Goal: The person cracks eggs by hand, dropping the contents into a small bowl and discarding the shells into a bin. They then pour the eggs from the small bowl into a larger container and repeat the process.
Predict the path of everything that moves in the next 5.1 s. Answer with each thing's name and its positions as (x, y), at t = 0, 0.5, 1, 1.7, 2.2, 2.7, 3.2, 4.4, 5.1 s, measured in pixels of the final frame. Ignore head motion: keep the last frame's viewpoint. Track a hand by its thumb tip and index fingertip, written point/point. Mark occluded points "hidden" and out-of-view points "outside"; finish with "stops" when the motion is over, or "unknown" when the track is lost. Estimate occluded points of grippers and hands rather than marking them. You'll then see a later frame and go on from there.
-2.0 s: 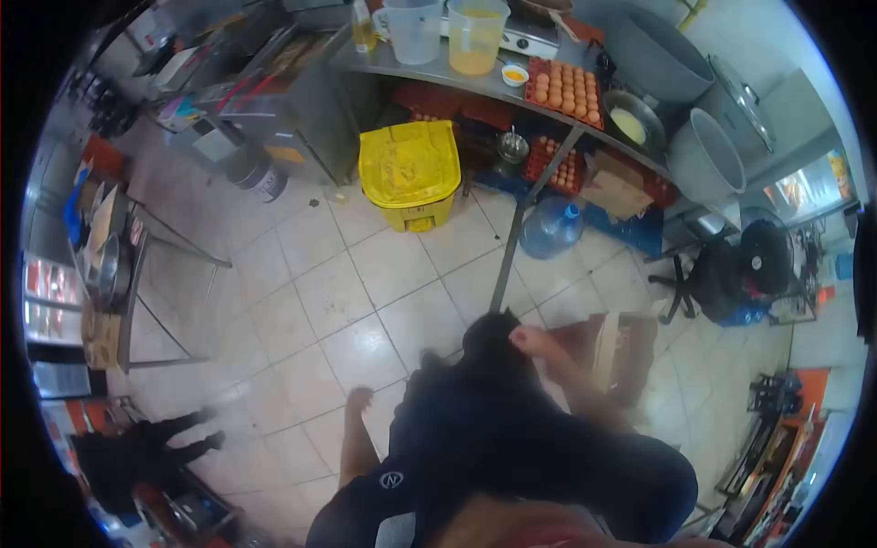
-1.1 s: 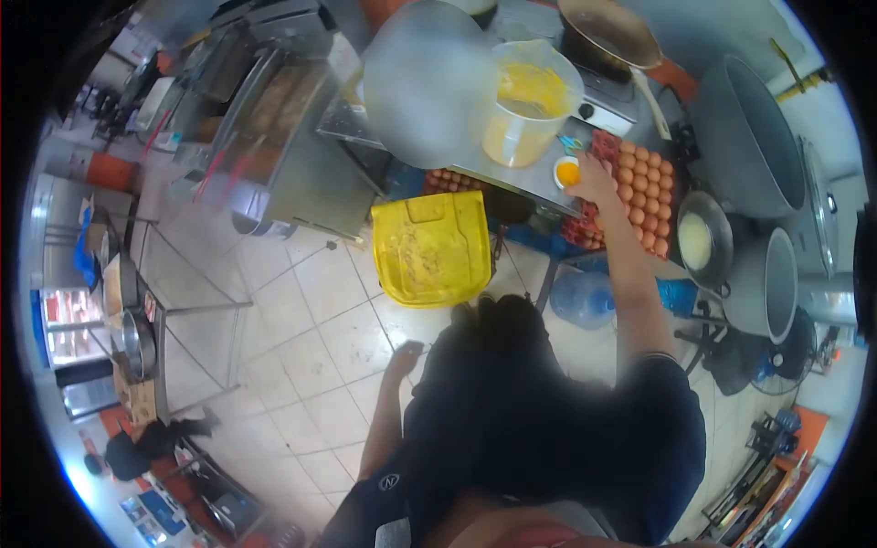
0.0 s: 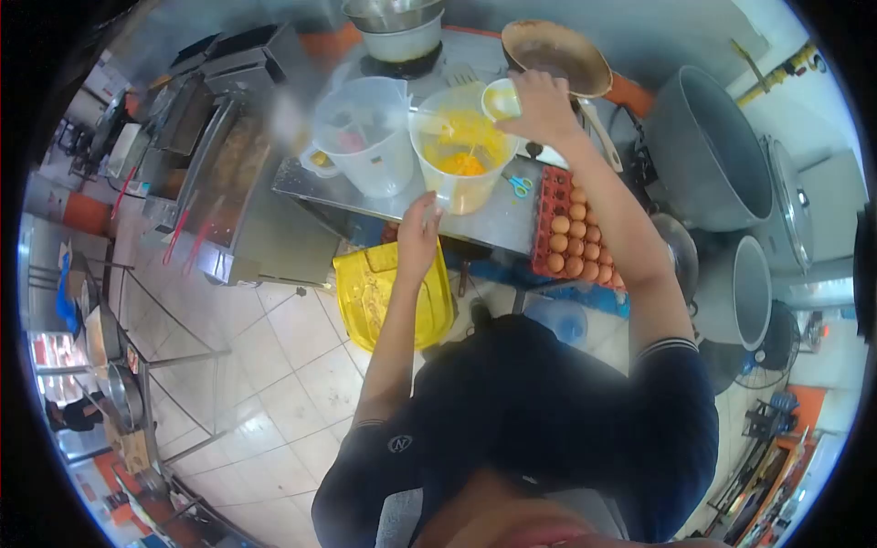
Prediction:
small white bowl: (503, 101) (499, 221) stops
brown egg: hidden (580, 180) (580, 178) (539, 159) (510, 150) (514, 215) (494, 209) (511, 192) (496, 235)
left hand: (438, 210)/(432, 198) (435, 322)/(438, 318) (467, 287)/(470, 284) (481, 219)/(476, 180) (477, 223)/(474, 178) (517, 221)/(507, 204) (501, 219)/(491, 202) (466, 252)/(462, 246) (426, 316)/(418, 310)
right hand: (503, 125)/(513, 79) (502, 232)/(518, 199) (576, 184)/(578, 165) (522, 158)/(525, 142) (502, 154)/(507, 140) (516, 198)/(520, 218) (503, 217)/(497, 204) (519, 203)/(513, 190) (495, 244)/(494, 224)

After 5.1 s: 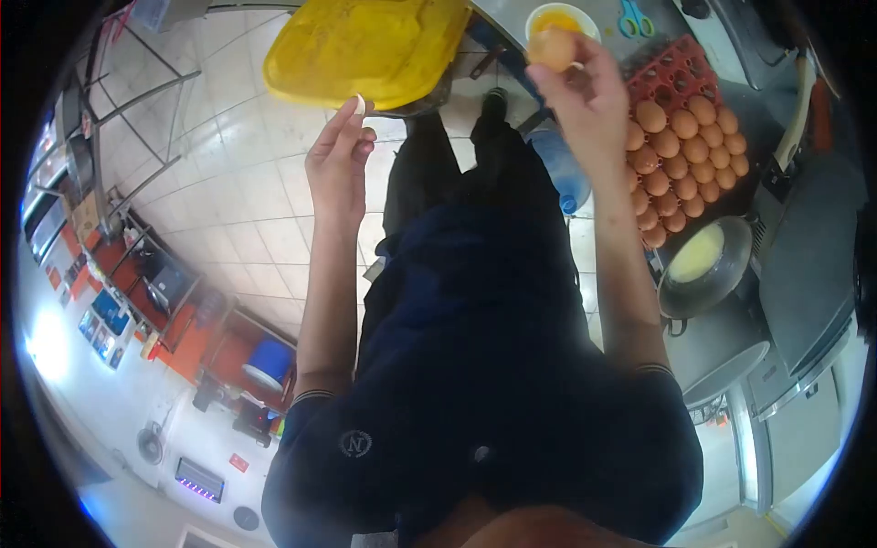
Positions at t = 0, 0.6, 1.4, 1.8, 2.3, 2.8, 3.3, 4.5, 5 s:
small white bowl: (563, 29) (563, 29) (546, 44) (544, 54) (571, 69) outside hidden (584, 45) (584, 45)
yellow pedal bin with lid: (367, 52) (367, 52) (367, 52) (367, 52) (367, 52) (367, 52) (367, 52) (376, 47) (391, 57)
brown egg: (552, 49) (379, 76) stops
left hand: (356, 118)/(357, 99) (318, 103)/(306, 92) (445, 76)/(462, 58) (473, 83)/(457, 23) (500, 126)/(460, 27) outside outside outside (303, 22)/(293, 21)
right hand: (531, 68)/(555, 36) (385, 108)/(386, 74) (513, 86)/outside (516, 116)/(587, 20) (531, 147)/(645, 19) unknown

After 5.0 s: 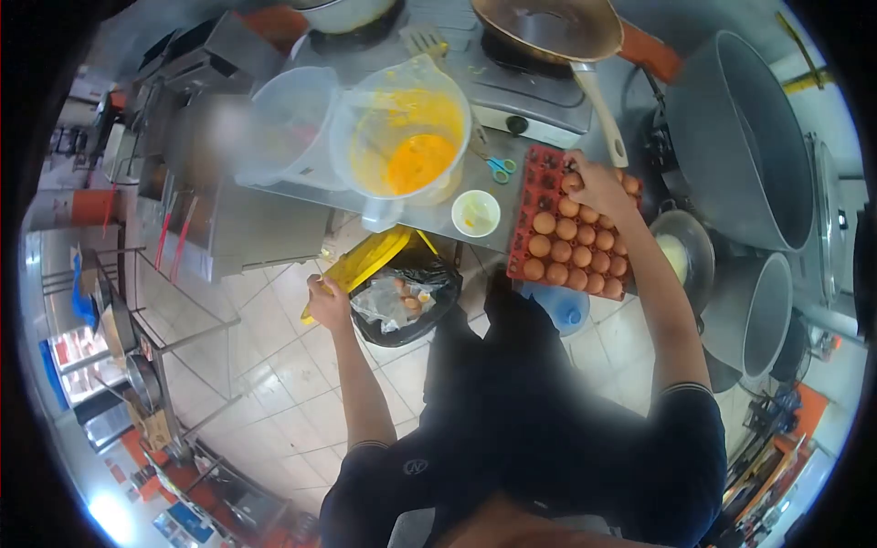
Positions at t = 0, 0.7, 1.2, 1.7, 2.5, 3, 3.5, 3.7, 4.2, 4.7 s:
yellow pedal bin with lid: (388, 281) (371, 279) (326, 283) stops
brown egg: (571, 181) (580, 188) (520, 192) (447, 166) (486, 196) (486, 191) (486, 195) (485, 196) (365, 279) hidden
left hand: (323, 276)/(315, 276) (299, 278)/(298, 286) (245, 278)/(239, 278) (391, 195)/(381, 174) (479, 210)/(469, 178) (474, 203)/(469, 182) (471, 206)/(469, 187) (469, 209)/(466, 190) (394, 279)/(397, 265) (354, 263)/(360, 250)
right hand: (573, 191)/(568, 159) (583, 188)/(590, 163) (496, 192)/(503, 171) (427, 167)/(436, 143) (482, 204)/(479, 198) (487, 198)/(488, 176) (488, 211)/(484, 181) (490, 213)/(486, 184) (392, 294)/(372, 266) (541, 234)/(536, 199)

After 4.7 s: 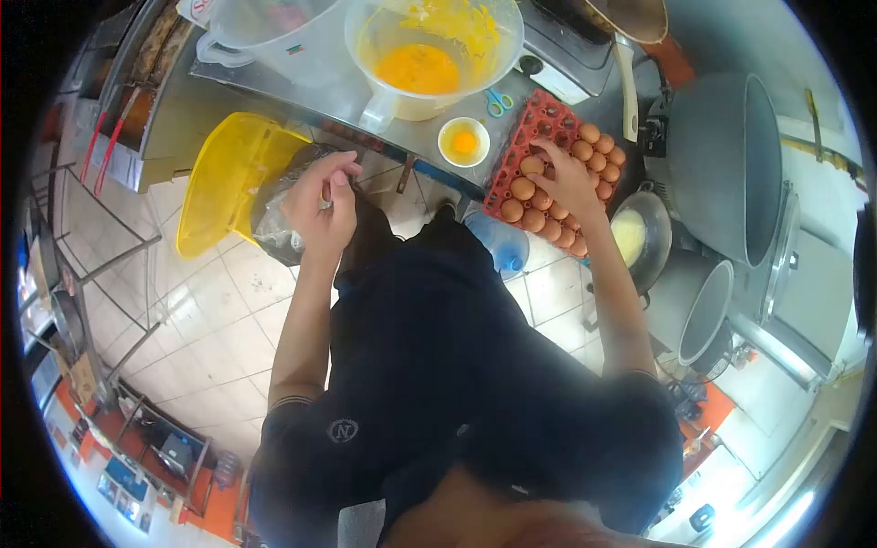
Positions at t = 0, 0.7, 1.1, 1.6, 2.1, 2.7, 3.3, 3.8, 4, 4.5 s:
brown egg: (532, 166) (555, 102) (518, 75) (534, 103) (490, 138) (485, 127) hidden hidden hidden hidden
brown egg: (522, 188) (522, 188) (522, 188) (522, 188) (522, 188) (522, 188) (522, 188) (522, 188) (554, 179) (592, 225)
left hand: (338, 169)/(347, 154) (397, 130)/(411, 87) (399, 127)/(411, 85) (467, 154)/(480, 116) (475, 149)/(484, 118) (468, 142)/(479, 114) (384, 183)/(393, 166) (437, 182)/(447, 172) (482, 181)/(484, 168) (628, 215)/(634, 206)
right hand: (530, 178)/(534, 142) (525, 101)/(538, 75) (482, 61)/(503, 37) (528, 84)/(524, 91) (480, 143)/(478, 130) (474, 146)/(475, 128) (381, 191)/(374, 155) (516, 205)/(517, 174) (548, 183)/(572, 161) (601, 224)/(599, 209)

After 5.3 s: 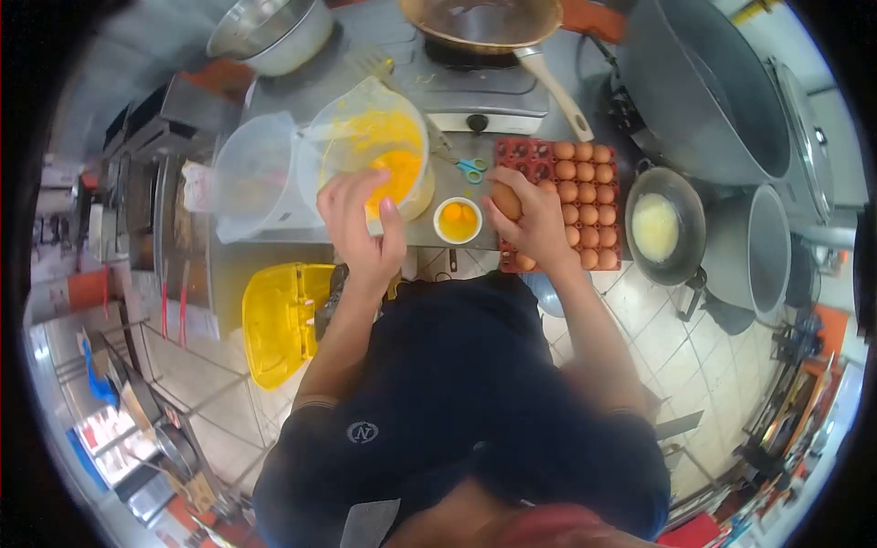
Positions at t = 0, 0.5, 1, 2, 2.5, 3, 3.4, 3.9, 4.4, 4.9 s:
small white bowl: (458, 219) (458, 219) (458, 219) (458, 219) (458, 219) (458, 219) (455, 219) (441, 139) (362, 116) (460, 205)
brown egg: (506, 200) (405, 183) (411, 180) (453, 212) (454, 214) hidden hidden hidden hidden hidden
left hand: (393, 201)/(385, 174) (354, 189)/(342, 165) (350, 182)/(337, 160) (451, 227)/(444, 200) (441, 239)/(433, 205) (360, 279)/(352, 260) (332, 209)/(313, 187) (332, 201)/(322, 175) stops
right hand: (484, 201)/(491, 176) (390, 185)/(393, 157) (392, 186)/(393, 157) (459, 224)/(453, 202) (455, 228)/(448, 211) (379, 288)/(367, 262) (459, 239)/(444, 197) (453, 171)/(433, 103) (394, 131)/(350, 83) (458, 229)/(470, 173)

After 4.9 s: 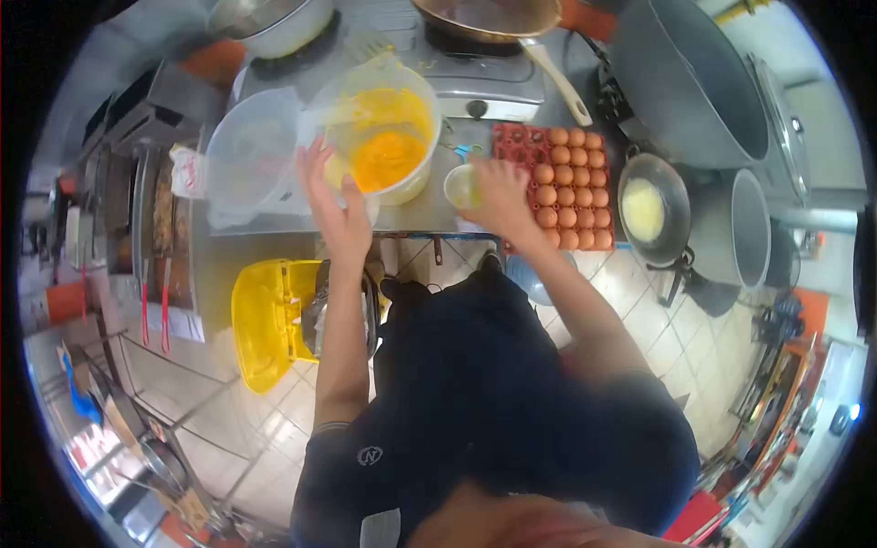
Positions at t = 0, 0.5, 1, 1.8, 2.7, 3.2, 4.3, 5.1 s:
brown egg: (543, 174) (543, 174) (544, 169) (434, 147) (460, 180) (455, 188) (462, 173) hidden
left hand: (350, 175)/(334, 146) (348, 174)/(329, 147) (346, 177)/(328, 145) (343, 179)/(325, 149) (454, 200)/(439, 173) (457, 204)/(449, 174) (455, 202)/(447, 169) (349, 218)/(346, 203)
right hand: (461, 211)/(473, 155) (549, 181)/(538, 148) (544, 175)/(543, 140) (411, 151)/(414, 125) (460, 166)/(461, 176) (460, 197)/(446, 177) (466, 181)/(459, 173) (536, 199)/(525, 169)

